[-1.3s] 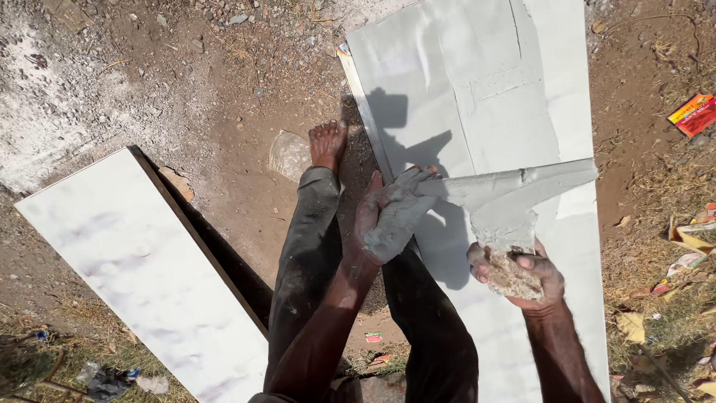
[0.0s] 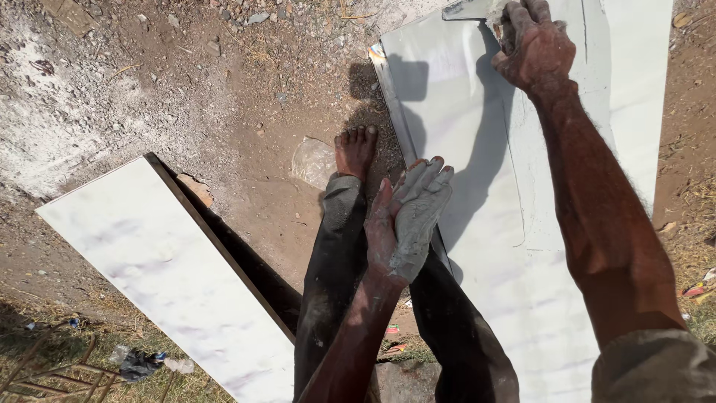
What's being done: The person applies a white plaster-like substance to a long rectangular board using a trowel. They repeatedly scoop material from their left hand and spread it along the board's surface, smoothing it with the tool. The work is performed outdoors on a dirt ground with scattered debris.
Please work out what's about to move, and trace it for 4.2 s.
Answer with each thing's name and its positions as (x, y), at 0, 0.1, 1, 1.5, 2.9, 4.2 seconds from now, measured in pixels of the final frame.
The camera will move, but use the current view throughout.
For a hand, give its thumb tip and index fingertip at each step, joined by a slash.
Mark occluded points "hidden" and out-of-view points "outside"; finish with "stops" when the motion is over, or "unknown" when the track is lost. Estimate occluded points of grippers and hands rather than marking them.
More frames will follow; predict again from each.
plaster-coated trowel with wide blade: (498, 12) (497, 11) (543, 219) (630, 341) (587, 258) hidden
left hand: (380, 180)/(422, 161) (381, 180)/(424, 160) (404, 211)/(436, 189) (539, 259)/(539, 236) (481, 167)/(527, 151) (440, 195)/(474, 188)
right hand: (499, 61)/(514, 5) (499, 61)/(513, 3) (534, 258)/(542, 219) (639, 386)/(626, 326) (581, 314)/(585, 255) (604, 33)/outside

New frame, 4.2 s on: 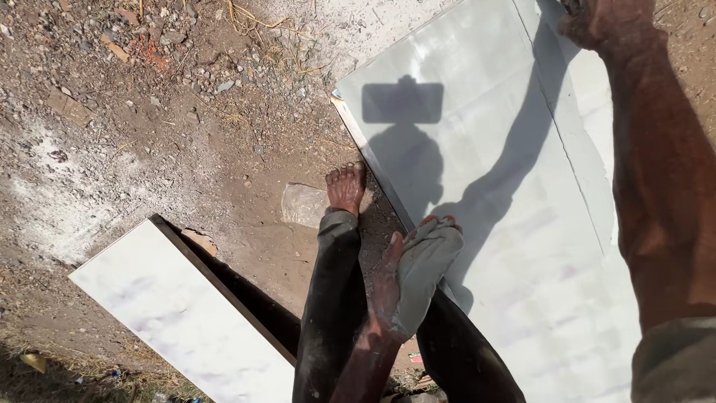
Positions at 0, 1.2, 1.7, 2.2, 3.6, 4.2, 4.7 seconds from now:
plaster-coated trowel with wide blade: hidden (635, 120) (549, 311) (627, 329) (593, 68) (570, 67) (617, 200)
left hand: (394, 233)/(432, 221) (383, 243)/(426, 226) (478, 279)/(508, 258) (453, 282)/(457, 245) (451, 262)/(460, 226) (449, 264)/(458, 231) (457, 273)/(465, 244)
right hand: (561, 40)/(584, 1) (610, 167)/(647, 117) (577, 340)/(552, 317) (650, 385)/(578, 336) (595, 122)/(612, 66) (581, 118)/(591, 60) (611, 253)/(622, 206)

